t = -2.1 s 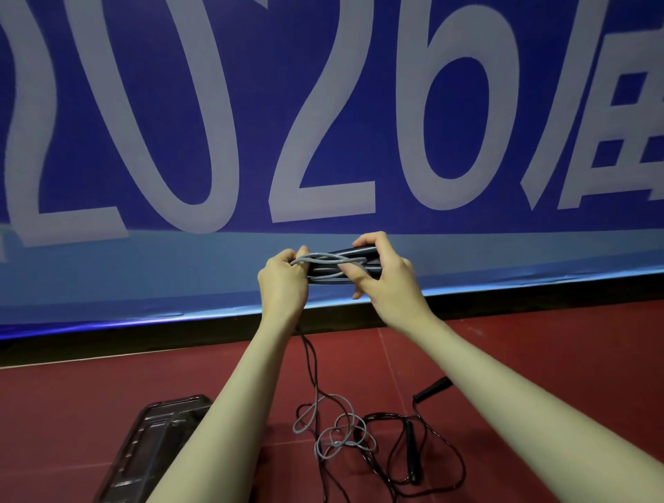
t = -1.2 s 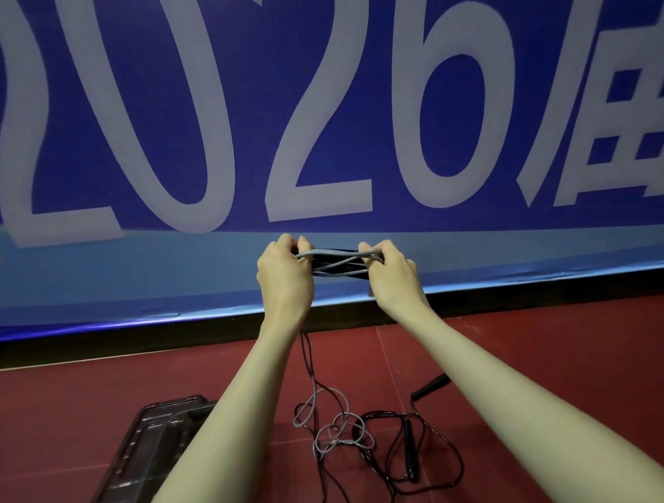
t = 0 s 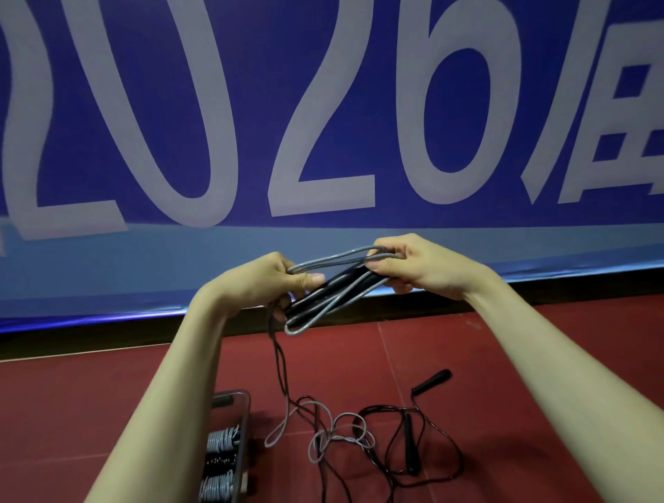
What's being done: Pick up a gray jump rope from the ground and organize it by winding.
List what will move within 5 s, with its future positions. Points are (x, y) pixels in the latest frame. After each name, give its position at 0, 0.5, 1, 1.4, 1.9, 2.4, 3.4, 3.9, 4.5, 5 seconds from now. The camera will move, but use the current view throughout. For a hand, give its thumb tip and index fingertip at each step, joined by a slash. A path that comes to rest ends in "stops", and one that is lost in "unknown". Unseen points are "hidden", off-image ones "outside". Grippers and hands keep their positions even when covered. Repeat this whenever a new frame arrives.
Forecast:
gray jump rope with black handles: (340, 287) (353, 241) (362, 253) (347, 292) (336, 311) (338, 253) (372, 247) (353, 305) (357, 327) (343, 257)
left hand: (328, 277)/(314, 305) (360, 279)/(353, 309) (375, 278)/(361, 284) (353, 262)/(340, 267) (352, 270)/(342, 283) (354, 261)/(347, 278) (376, 255)/(372, 255) (367, 275)/(354, 280) (360, 281)/(363, 287) (354, 249)/(356, 270)
right hand: (364, 264)/(372, 275) (382, 221)/(400, 237) (383, 240)/(394, 254) (361, 274)/(366, 280) (365, 292)/(369, 297) (373, 249)/(366, 253) (383, 243)/(392, 250) (375, 289)/(386, 293) (376, 304)/(385, 305) (377, 248)/(373, 259)

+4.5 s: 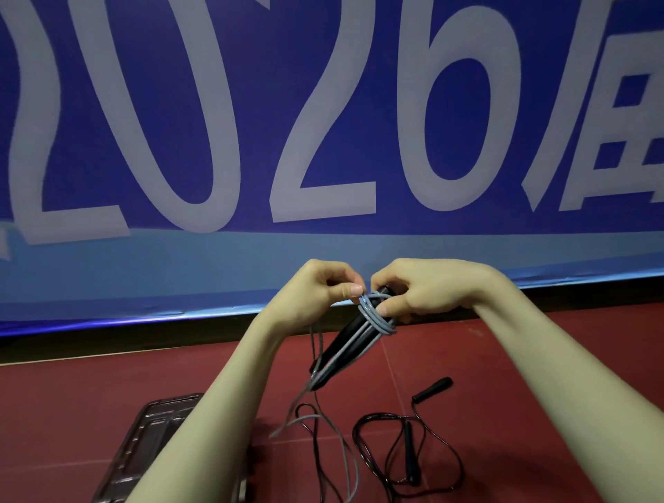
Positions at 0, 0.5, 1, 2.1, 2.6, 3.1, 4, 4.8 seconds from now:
gray jump rope with black handles: (356, 334) (343, 264) (385, 208) (361, 283) (367, 351) (360, 348) (366, 396) (392, 377)
left hand: (360, 288)/(362, 294) (354, 256)/(355, 277) (374, 263)/(366, 288) (361, 283)/(351, 278) (384, 346)/(367, 332) (373, 336)/(364, 335) (377, 382)/(373, 388) (373, 432)/(378, 413)
right hand: (375, 311)/(384, 313) (376, 256)/(373, 267) (415, 219)/(406, 227) (374, 276)/(382, 282) (387, 337)/(391, 342) (382, 337)/(381, 340) (389, 391)/(384, 394) (414, 386)/(407, 384)

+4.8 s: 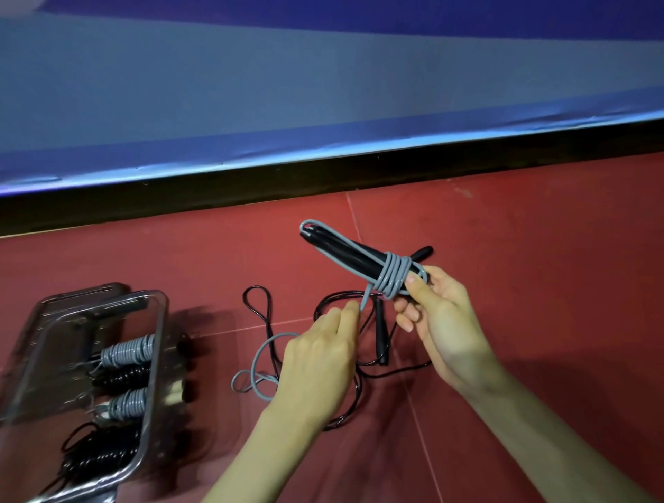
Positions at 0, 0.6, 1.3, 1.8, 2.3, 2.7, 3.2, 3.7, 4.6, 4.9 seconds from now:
gray jump rope with black handles: (370, 263) (365, 327) (350, 366) (347, 347) (351, 314) (376, 280) (373, 308) (363, 353) (407, 246) (400, 246)
left hand: (339, 337)/(347, 313) (360, 338)/(337, 341) (352, 344)/(337, 347) (365, 317)/(349, 325) (362, 289)/(363, 315) (370, 322)/(373, 345) (372, 344)/(349, 350) (375, 364)/(344, 331) (361, 296)/(363, 310) (338, 292)/(344, 307)
right hand: (404, 275)/(394, 274) (385, 325)/(393, 328) (385, 344)/(381, 345) (384, 330)/(374, 324) (399, 309)/(380, 302) (416, 281)/(407, 276) (402, 303)/(398, 296) (397, 332)/(383, 328) (428, 283)/(426, 283) (414, 275)/(414, 275)

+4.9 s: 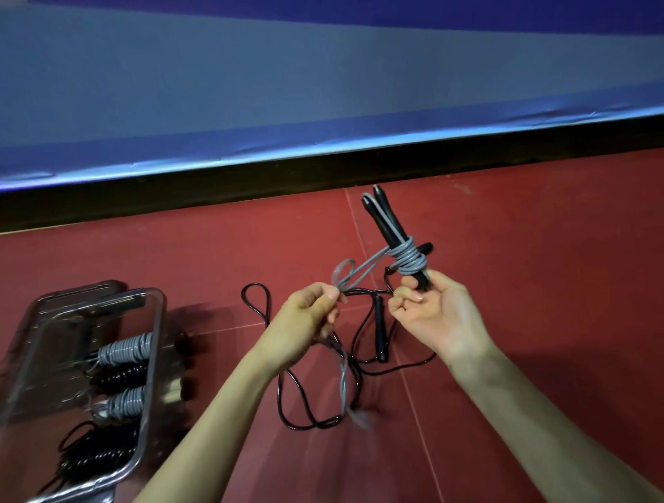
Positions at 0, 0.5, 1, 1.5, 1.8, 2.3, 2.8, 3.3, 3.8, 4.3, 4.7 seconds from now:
gray jump rope with black handles: (399, 243) (399, 216) (411, 232) (410, 226) (410, 233) (409, 251) (447, 245) (418, 257) (433, 256) (413, 262) (410, 268)
left hand: (337, 290)/(343, 305) (343, 296)/(337, 306) (350, 318)/(339, 323) (296, 312)/(294, 319) (282, 316)/(287, 326) (269, 320)/(266, 334) (258, 339)/(271, 340) (343, 367)/(339, 360) (221, 345)/(221, 344) (206, 343)/(201, 343) (227, 328)/(231, 324)
right hand: (414, 272)/(414, 273) (407, 245)/(410, 242) (420, 260)/(421, 249) (426, 254)/(431, 248) (430, 254)/(430, 251) (431, 260)/(432, 259) (469, 255)/(474, 254) (441, 263)/(441, 263) (451, 266)/(453, 264) (435, 266)/(435, 266) (431, 272)/(432, 273)

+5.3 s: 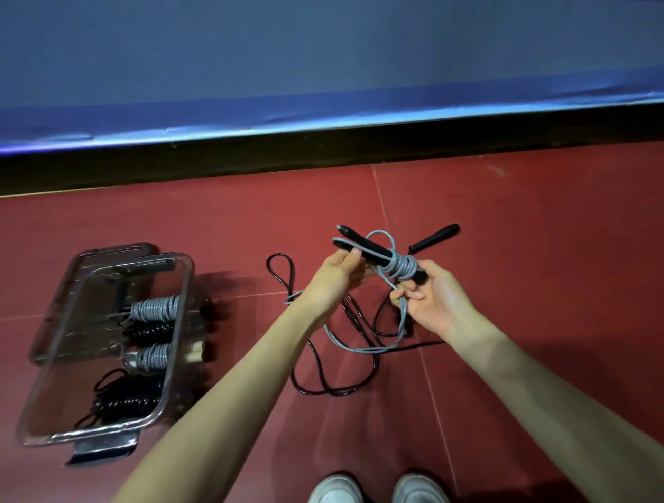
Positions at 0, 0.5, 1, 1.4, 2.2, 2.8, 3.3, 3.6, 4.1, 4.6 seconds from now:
gray jump rope with black handles: (386, 258) (382, 259) (397, 249) (410, 239) (432, 228) (435, 259) (419, 273) (422, 272) (411, 282) (429, 259)
left hand: (360, 248)/(377, 253) (358, 255)/(364, 269) (366, 265)/(376, 290) (362, 275)/(366, 298) (384, 321)/(375, 343) (305, 311)/(289, 315) (292, 307)/(259, 327) (278, 311)/(259, 325) (266, 303)/(250, 322) (260, 332)/(272, 314)
right hand: (406, 263)/(404, 266) (406, 262)/(400, 264) (420, 255)/(419, 261) (431, 255)/(435, 258) (443, 254)/(448, 254) (454, 272)/(456, 274) (450, 269)/(449, 268) (453, 264)/(451, 265) (441, 267)/(440, 272) (452, 269)/(453, 271)

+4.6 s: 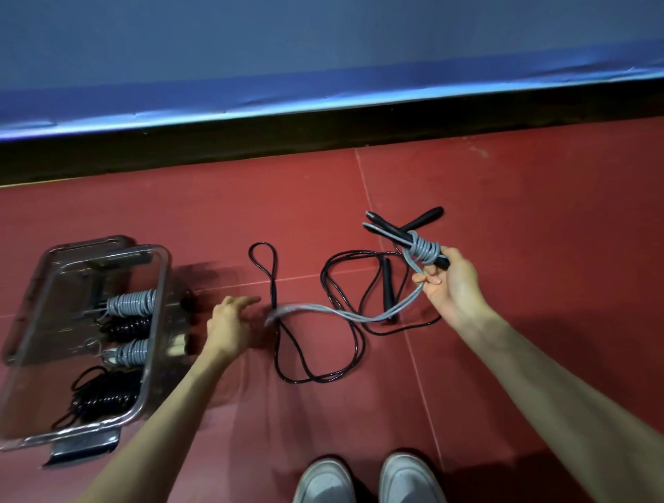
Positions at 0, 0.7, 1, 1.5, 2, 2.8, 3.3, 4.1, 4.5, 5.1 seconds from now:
gray jump rope with black handles: (412, 243) (406, 239) (394, 256) (359, 297) (348, 304) (361, 257) (359, 264) (360, 264) (351, 274) (350, 294)
left hand: (243, 322)/(255, 304) (383, 300)/(370, 313) (391, 300)/(373, 312) (352, 267)/(342, 274) (356, 275)/(341, 289) (345, 270)/(352, 289) (347, 282)/(358, 300) (352, 291)/(344, 296) (353, 291)/(333, 290) (344, 308)/(323, 309)
right hand: (435, 251)/(436, 253) (424, 253)/(419, 255) (424, 252)/(420, 251) (383, 275)/(377, 272) (375, 276)/(364, 272) (393, 253)/(387, 254) (392, 258)/(384, 258) (392, 255)/(389, 255) (376, 259)/(371, 257) (369, 273)/(367, 275)

